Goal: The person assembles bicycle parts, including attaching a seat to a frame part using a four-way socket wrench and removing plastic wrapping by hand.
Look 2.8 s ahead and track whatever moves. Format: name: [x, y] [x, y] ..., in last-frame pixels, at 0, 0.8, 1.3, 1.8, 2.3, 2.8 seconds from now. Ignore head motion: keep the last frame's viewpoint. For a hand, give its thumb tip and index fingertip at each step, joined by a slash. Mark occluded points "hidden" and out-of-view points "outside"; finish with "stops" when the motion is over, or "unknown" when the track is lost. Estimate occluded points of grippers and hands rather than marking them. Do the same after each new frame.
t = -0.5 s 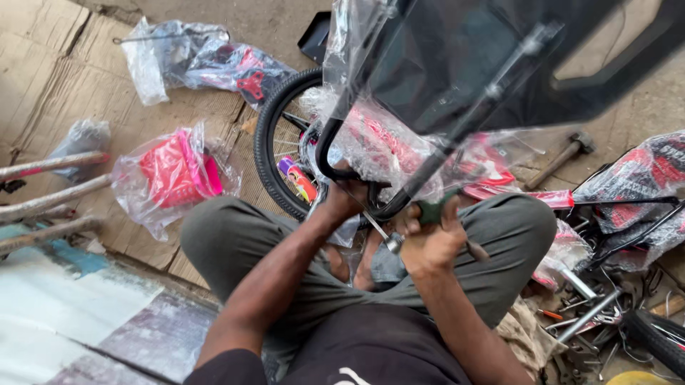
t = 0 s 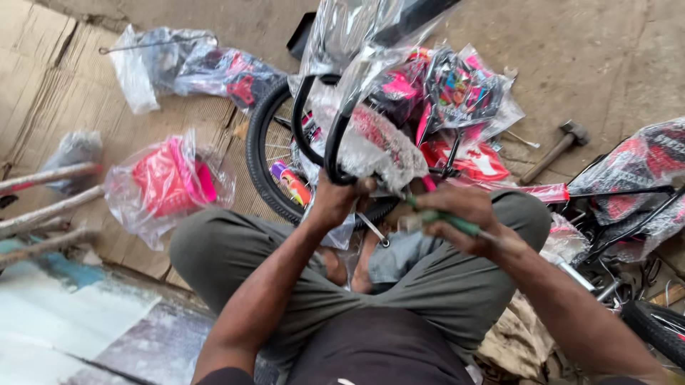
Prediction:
plastic-wrapped bicycle seat with black backrest frame: [362, 112] [376, 122] [362, 109] [253, 77] [388, 113] [570, 243]
green four-way socket wrench: [436, 216] [437, 226] [437, 207] [556, 249] [495, 264] hidden
left hand: [377, 180]/[369, 177] [380, 201]/[370, 191] [373, 198]/[366, 187] [303, 159]/[294, 157] [383, 146]/[375, 141] [506, 268]/[523, 234]
right hand: [434, 224]/[428, 200] [422, 241]/[404, 215] [436, 214]/[421, 204] [561, 254]/[540, 237] [471, 259]/[482, 250] [540, 265]/[533, 245]

